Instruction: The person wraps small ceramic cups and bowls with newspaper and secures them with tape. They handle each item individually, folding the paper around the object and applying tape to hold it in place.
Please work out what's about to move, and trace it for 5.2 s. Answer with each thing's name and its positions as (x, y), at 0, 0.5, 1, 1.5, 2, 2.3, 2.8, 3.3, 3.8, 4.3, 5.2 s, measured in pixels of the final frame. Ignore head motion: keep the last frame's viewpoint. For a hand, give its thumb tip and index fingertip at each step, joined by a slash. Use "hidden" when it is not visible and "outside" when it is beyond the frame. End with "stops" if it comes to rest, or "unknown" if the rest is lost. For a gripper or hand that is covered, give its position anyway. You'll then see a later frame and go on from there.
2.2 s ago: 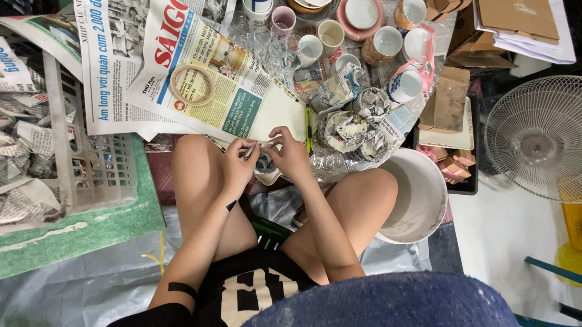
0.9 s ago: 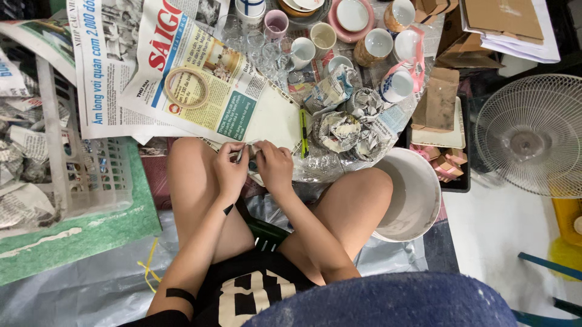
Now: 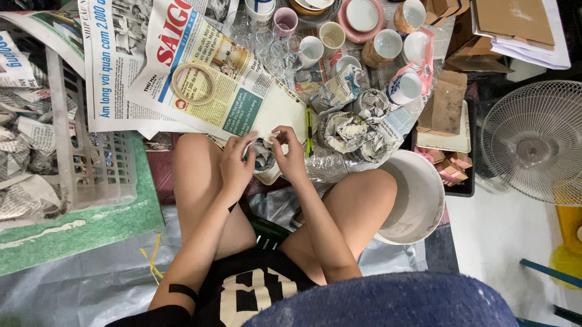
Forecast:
newspaper-wrapped cup: (261, 155) (262, 156) (261, 157) (258, 157) (263, 157) (261, 158) (259, 158) (250, 160) (263, 152) (267, 158) (411, 62)
left hand: (252, 149)/(255, 136) (254, 147)/(253, 142) (255, 149)/(251, 147) (257, 149)/(253, 145) (256, 149)/(258, 142) (255, 148)/(257, 140) (243, 141)/(242, 134) (265, 175)/(258, 152) (272, 163)/(259, 143) (274, 171)/(261, 148) (287, 175)/(284, 161)
right hand: (271, 140)/(275, 131) (267, 144)/(270, 137) (265, 146)/(270, 136) (261, 145)/(267, 126) (262, 147)/(273, 137) (262, 150)/(265, 141) (261, 152)/(263, 142) (238, 171)/(250, 140) (249, 162)/(266, 130) (268, 148)/(272, 142) (379, 72)/(411, 57)

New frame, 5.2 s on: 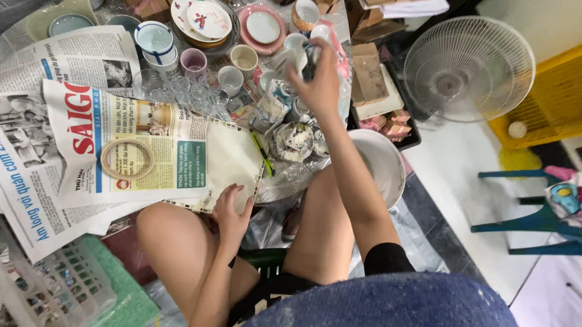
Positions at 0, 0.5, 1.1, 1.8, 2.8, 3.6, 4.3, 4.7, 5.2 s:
newspaper-wrapped cup: (306, 62) (292, 67) (294, 77) stops
white cup with blue pattern: (319, 83) (319, 83) (319, 83) (332, 83) (231, 186) (239, 174) (234, 170) (234, 170) (228, 170)
roll of masking tape: (127, 159) (127, 159) (127, 159) (127, 159) (127, 159) (146, 169) (301, 106) (298, 101) (305, 108)
newspaper sheet with red masthead: (130, 147) (130, 147) (130, 147) (130, 147) (139, 149) (154, 141) (153, 143) (151, 137) (151, 134)
left hand: (251, 199)/(242, 188) (247, 199)/(239, 191) (248, 199)/(239, 190) (242, 199)/(234, 191) (205, 188)/(195, 180) (177, 168)/(166, 162) (208, 191)/(193, 179) (198, 187)/(190, 186) (213, 186)/(197, 171)
right hand: (290, 71)/(313, 46) (293, 87)/(301, 57) (303, 72)/(312, 54) (342, 81)/(346, 78) (239, 172)/(240, 165) (248, 167)/(251, 152) (306, 98)/(306, 95) (304, 98)/(330, 84) (228, 185)/(215, 165)

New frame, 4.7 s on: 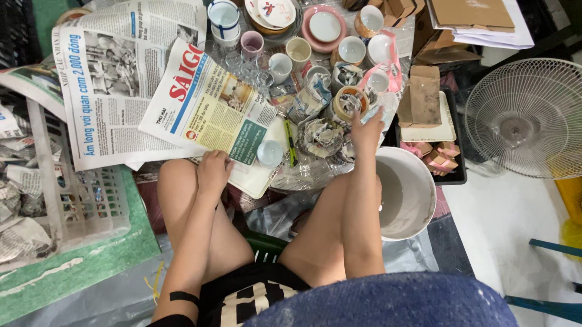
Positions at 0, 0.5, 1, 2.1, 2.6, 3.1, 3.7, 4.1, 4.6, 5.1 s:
white cup with blue pattern: (270, 153) (264, 154) (264, 152) (300, 125) (309, 57) (306, 56) (312, 59) (312, 60) (302, 71) (302, 71)
newspaper sheet with red masthead: (209, 106) (210, 103) (201, 100) (201, 105) (217, 106) (222, 108) (226, 112) (227, 112) (246, 138) (269, 142)
left hand: (233, 163)/(227, 160) (247, 166)/(237, 148) (225, 153)/(221, 151) (212, 155)/(220, 152) (247, 162)/(252, 162) (255, 162)/(263, 161) (258, 170)/(263, 166) (259, 169)/(260, 164) (266, 179)/(265, 172) (262, 185)/(258, 180)
right hand: (354, 109)/(383, 102) (261, 168)/(255, 145) (259, 167)/(263, 147) (289, 142)/(302, 140) (299, 74)/(310, 68) (297, 75)/(308, 54) (296, 81)/(322, 55) (299, 84)/(319, 63) (259, 182)/(280, 150) (297, 183)/(302, 165)

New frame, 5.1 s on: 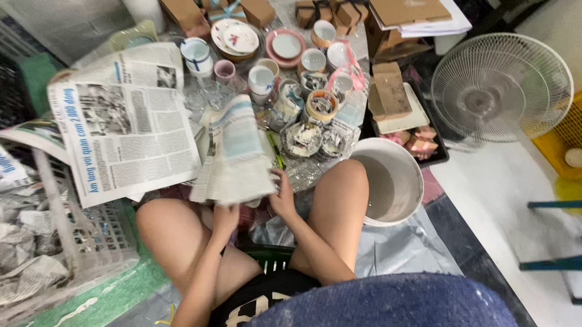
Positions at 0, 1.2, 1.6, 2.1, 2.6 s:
newspaper sheet with red masthead: (236, 153) (195, 174) (196, 164) (201, 172) (203, 171)
yellow-green utility knife: (276, 150) (271, 169) (269, 163) (282, 176) (275, 182)
left hand: (238, 196)/(233, 192) (186, 224)/(174, 216) (196, 202)/(203, 201) (211, 210)/(225, 210) (231, 201)/(235, 200)
right hand: (271, 187)/(273, 169) (268, 171)/(274, 160) (273, 171)/(277, 166) (290, 188)/(279, 191) (282, 194)/(271, 198)

